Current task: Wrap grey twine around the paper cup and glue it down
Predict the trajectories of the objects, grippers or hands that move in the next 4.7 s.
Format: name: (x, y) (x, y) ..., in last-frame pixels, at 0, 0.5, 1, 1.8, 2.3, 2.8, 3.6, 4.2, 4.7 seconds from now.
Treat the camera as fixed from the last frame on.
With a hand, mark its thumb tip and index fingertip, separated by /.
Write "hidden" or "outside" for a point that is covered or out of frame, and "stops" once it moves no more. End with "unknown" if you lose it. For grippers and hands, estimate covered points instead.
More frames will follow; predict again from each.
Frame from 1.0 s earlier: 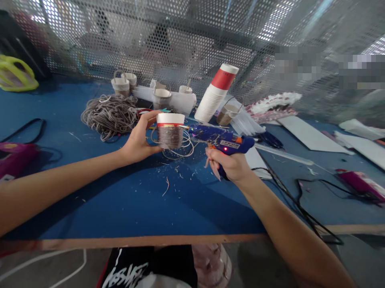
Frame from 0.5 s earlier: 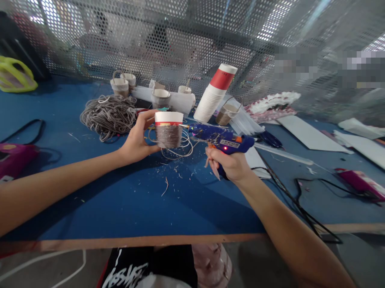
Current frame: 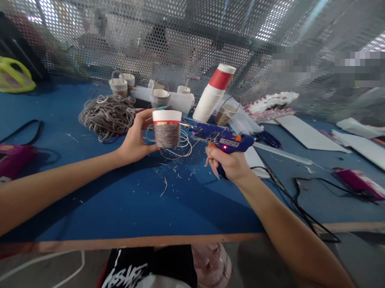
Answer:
twine-wrapped paper cup: (167, 129) (166, 129) (166, 129) (168, 129) (168, 130) (167, 128) (161, 127) (159, 132) (164, 139)
blue hot glue gun: (223, 139) (223, 138) (223, 137) (224, 138) (223, 138) (223, 137) (210, 152) (203, 155) (203, 155)
loose strand of grey twine: (183, 148) (183, 148) (183, 148) (183, 148) (183, 148) (183, 148) (183, 148) (171, 139) (180, 139)
left hand: (165, 147)/(157, 113) (166, 148)/(156, 113) (165, 149)/(155, 113) (166, 149)/(159, 112) (164, 149)/(158, 112) (166, 148)/(157, 113) (164, 144)/(156, 106) (163, 143)/(161, 109) (163, 153)/(169, 117)
right hand: (205, 148)/(216, 165) (206, 148)/(216, 163) (206, 148)/(216, 163) (204, 148)/(217, 166) (204, 148)/(216, 163) (206, 149)/(216, 163) (202, 160)/(217, 150) (171, 139)/(173, 133) (196, 123)/(190, 128)

